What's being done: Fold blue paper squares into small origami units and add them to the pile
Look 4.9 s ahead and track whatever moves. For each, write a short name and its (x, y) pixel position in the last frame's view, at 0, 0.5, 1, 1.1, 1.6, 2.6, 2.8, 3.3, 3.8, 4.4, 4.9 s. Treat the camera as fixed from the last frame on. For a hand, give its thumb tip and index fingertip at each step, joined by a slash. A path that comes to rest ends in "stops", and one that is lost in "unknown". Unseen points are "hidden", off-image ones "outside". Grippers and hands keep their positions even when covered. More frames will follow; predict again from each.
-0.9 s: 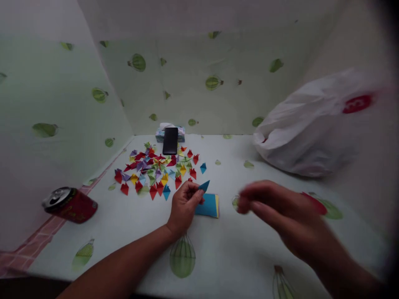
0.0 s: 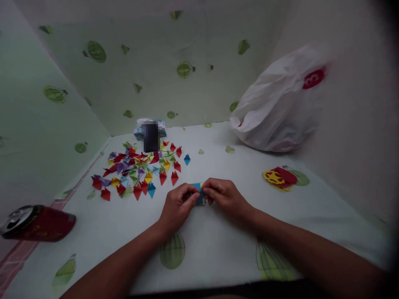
folded blue origami paper: (200, 194) (202, 199) (197, 199) (197, 198) (196, 204) (201, 192) (204, 198) stops
right hand: (202, 190)/(204, 196) (201, 191)/(205, 200) (199, 200)/(204, 205) (198, 200)/(203, 205) (198, 205)/(206, 210) (201, 194)/(206, 200) (201, 193)/(206, 200) (201, 191)/(205, 197) (202, 192)/(204, 201) (201, 192)/(205, 200) (201, 193)/(207, 202)

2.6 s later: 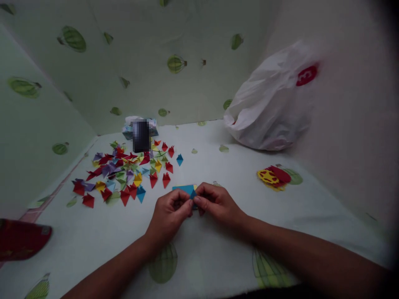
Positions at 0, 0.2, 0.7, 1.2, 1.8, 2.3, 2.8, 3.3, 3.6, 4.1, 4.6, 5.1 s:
folded blue origami paper: (193, 196) (196, 202) (193, 200) (193, 201) (194, 200) (194, 202) (193, 198) (191, 205) (190, 205) (193, 200) (192, 195) (192, 194)
left hand: (195, 200)/(191, 207) (197, 202)/(193, 208) (193, 198)/(191, 203) (192, 197)/(191, 207) (195, 201)/(189, 208) (195, 198)/(191, 205) (194, 197)/(189, 202) (192, 196)/(188, 206) (191, 192)/(189, 204) (194, 197)/(191, 205) (193, 195)/(191, 199) (191, 193)/(190, 197)
right hand: (193, 199)/(199, 205) (194, 197)/(199, 204) (194, 195)/(197, 201) (195, 196)/(197, 205) (194, 196)/(198, 205) (194, 196)/(200, 206) (193, 198)/(200, 206) (192, 207)/(200, 214) (192, 204)/(199, 210) (193, 202)/(200, 211) (194, 195)/(198, 204) (195, 194)/(198, 200)

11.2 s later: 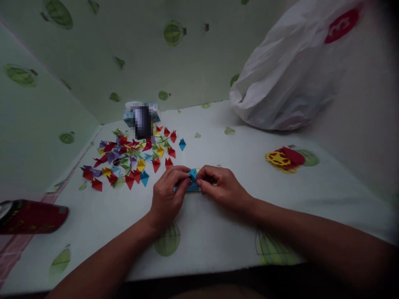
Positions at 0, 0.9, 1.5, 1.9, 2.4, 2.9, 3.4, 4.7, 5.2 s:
folded blue origami paper: (193, 175) (193, 175) (193, 175) (193, 176) (195, 179) (195, 179) (196, 180) (191, 184) (193, 188)
left hand: (188, 178)/(190, 180) (188, 178)/(191, 181) (188, 179)/(190, 183) (188, 180)/(190, 183) (188, 181)/(191, 182) (189, 188)/(189, 195) (190, 187)/(191, 192) (190, 177)/(189, 175) (191, 181)/(186, 176)
right hand: (198, 182)/(199, 186) (196, 180)/(195, 183) (194, 180)/(197, 185) (193, 180)/(196, 184) (198, 182)/(200, 184) (197, 175)/(201, 179) (199, 177)/(203, 180) (188, 195)/(199, 204) (193, 177)/(201, 184)

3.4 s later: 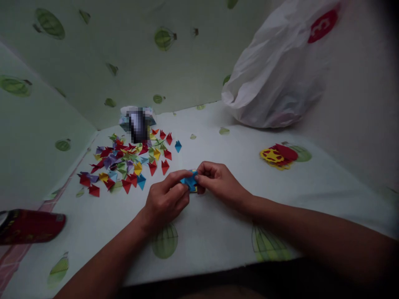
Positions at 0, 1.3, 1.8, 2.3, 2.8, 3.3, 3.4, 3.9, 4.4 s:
folded blue origami paper: (191, 181) (186, 185) (189, 189) (190, 192) (193, 194) stops
left hand: (185, 188)/(187, 193) (185, 178)/(184, 176) (186, 182)/(182, 177) (190, 182)/(185, 182) (192, 184)/(188, 183) (192, 184)/(187, 184) (192, 184)/(188, 184) (191, 185)/(187, 187) (188, 182)/(189, 184)
right hand: (194, 178)/(198, 180) (183, 196)/(195, 204) (188, 178)/(196, 185) (186, 185)/(195, 185) (187, 185)/(194, 187) (185, 186)/(193, 187) (185, 186)/(194, 188) (190, 187)/(195, 191) (190, 184)/(194, 188)

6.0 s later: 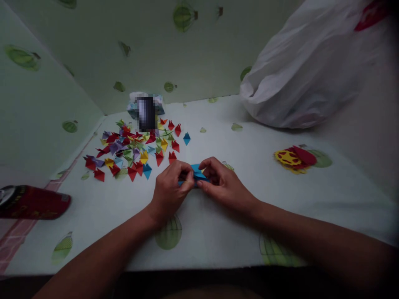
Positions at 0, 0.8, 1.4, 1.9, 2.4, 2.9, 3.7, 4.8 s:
folded blue origami paper: (199, 174) (199, 172) (202, 185) (201, 180) (201, 181) (200, 182) (194, 178) (195, 173)
left hand: (190, 173)/(191, 176) (190, 173)/(189, 171) (197, 177)/(195, 172) (202, 177)/(193, 170) (201, 176)/(197, 176) (200, 178)/(196, 180) (195, 173)/(191, 173) (197, 173)/(191, 170)
right hand: (198, 182)/(200, 172) (202, 178)/(202, 172) (202, 180)/(204, 184) (202, 175)/(205, 179) (201, 176)/(204, 181) (201, 178)/(204, 183) (199, 181)/(200, 179) (197, 180)/(200, 177)

